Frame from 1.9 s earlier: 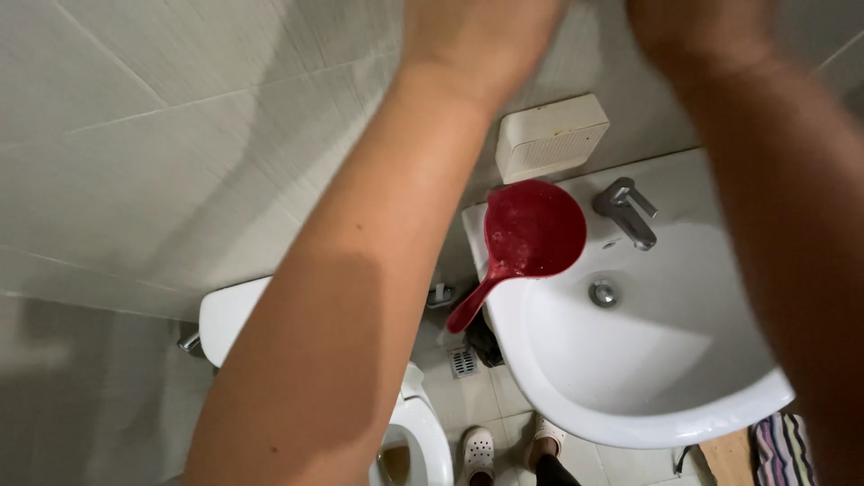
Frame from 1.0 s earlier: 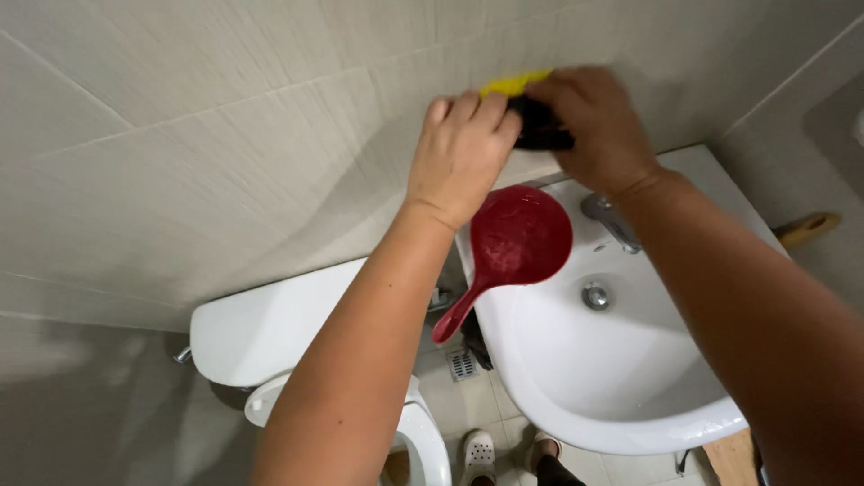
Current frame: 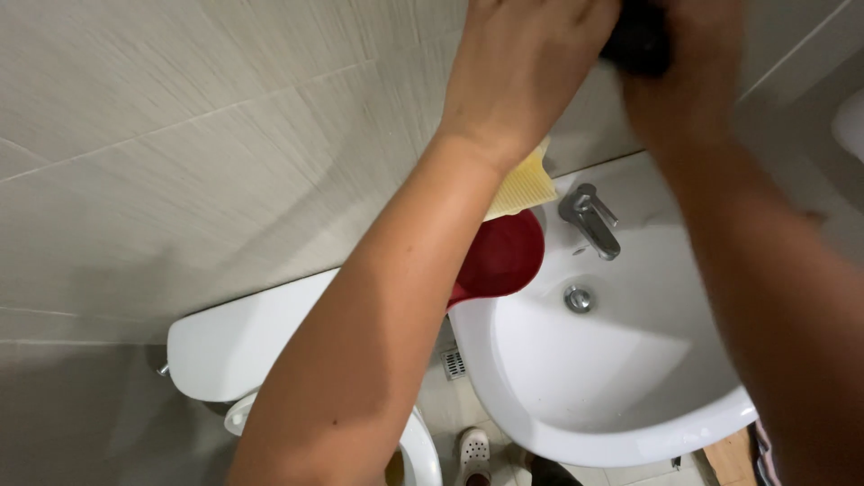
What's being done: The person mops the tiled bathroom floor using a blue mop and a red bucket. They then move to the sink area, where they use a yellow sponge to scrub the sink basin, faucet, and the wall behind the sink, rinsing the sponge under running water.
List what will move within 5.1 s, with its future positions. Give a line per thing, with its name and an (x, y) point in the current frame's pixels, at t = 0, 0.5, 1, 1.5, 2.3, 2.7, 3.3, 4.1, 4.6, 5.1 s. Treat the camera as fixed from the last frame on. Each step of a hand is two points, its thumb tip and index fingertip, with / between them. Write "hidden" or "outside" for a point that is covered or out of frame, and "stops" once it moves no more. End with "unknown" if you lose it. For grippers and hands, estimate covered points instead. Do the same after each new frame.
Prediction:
red plastic water dipper: (499, 257) (499, 257) (499, 257) (513, 151) (479, 153) (413, 173) (406, 163) (405, 195) (421, 190) (537, 181)
black scrub brush with yellow bristles: (632, 35) (442, 125) (628, 115) (530, 163) (539, 96) (443, 125) (504, 183) (577, 221) (494, 203) (621, 179)
left hand: (575, 29)/(583, 24) (432, 168)/(401, 104) (495, 132)/(451, 47) (510, 217)/(467, 190) (457, 216)/(452, 211) (392, 246)/(392, 234) (400, 234)/(396, 227) (410, 268)/(402, 257) (425, 268)/(420, 260) (512, 248)/(500, 240)
right hand: (599, 49)/(603, 18) (467, 121)/(444, 91) (625, 149)/(652, 109) (559, 181)/(548, 145) (541, 113)/(556, 92) (471, 121)/(460, 100) (511, 201)/(512, 168) (591, 224)/(578, 205) (489, 219)/(500, 202) (617, 176)/(634, 167)

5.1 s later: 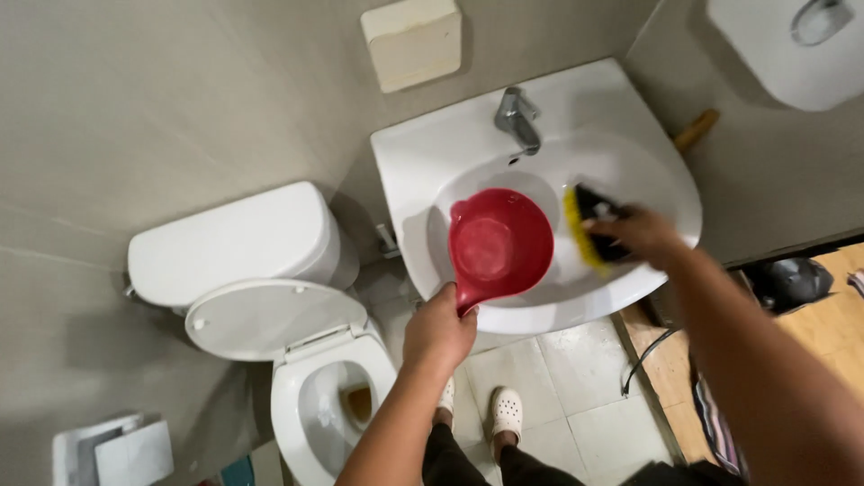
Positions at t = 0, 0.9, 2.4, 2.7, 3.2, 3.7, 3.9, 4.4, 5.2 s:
red plastic water dipper: (497, 248) (426, 268) (390, 268) (381, 273) (384, 270) (387, 241) (384, 234) (380, 243) (380, 243)
black scrub brush with yellow bristles: (595, 228) (503, 241) (468, 255) (491, 236) (490, 246) (498, 262) (480, 281) (479, 280) (470, 313)
left hand: (476, 309)/(465, 298) (413, 336)/(405, 323) (385, 341)/(377, 333) (375, 340)/(367, 333) (378, 342)/(374, 332) (379, 301)/(370, 296) (373, 293)/(362, 291) (430, 348)/(409, 311) (474, 372)/(459, 324)
right hand: (590, 226)/(609, 216) (520, 255)/(523, 232) (474, 266)/(484, 245) (493, 249)/(513, 239) (499, 260)/(511, 248) (518, 274)/(512, 248) (506, 283)/(485, 267) (495, 297)/(496, 270) (495, 322)/(487, 297)

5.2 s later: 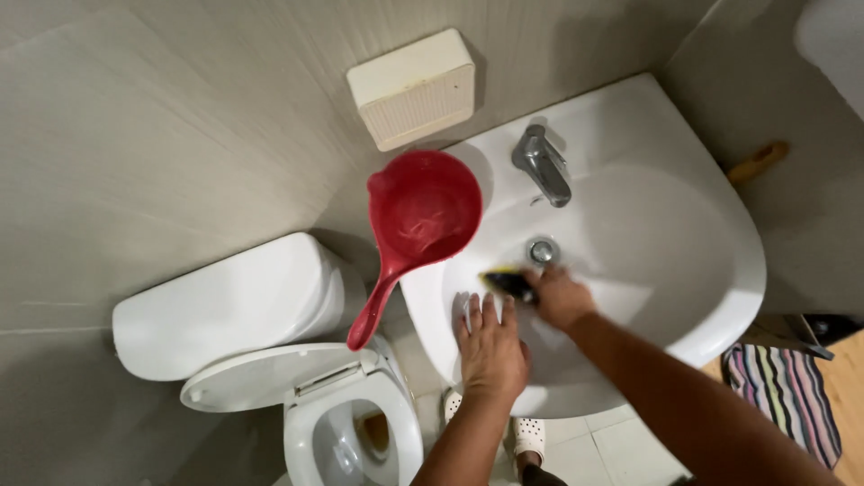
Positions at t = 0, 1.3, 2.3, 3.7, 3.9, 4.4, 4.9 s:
black scrub brush with yellow bristles: (512, 285) (521, 285) (540, 313) (543, 236) (530, 299) (553, 309) (554, 310)
left hand: (519, 346)/(503, 296) (499, 283)/(503, 281) (517, 293)/(518, 288) (548, 252)/(549, 235) (527, 307)/(526, 294) (533, 317)/(534, 312) (536, 321)/(538, 313)
right hand: (538, 295)/(530, 269) (528, 296)/(522, 280) (539, 331)/(537, 311) (557, 255)/(557, 236) (537, 325)/(533, 291) (545, 254)/(537, 243) (553, 248)/(540, 242)

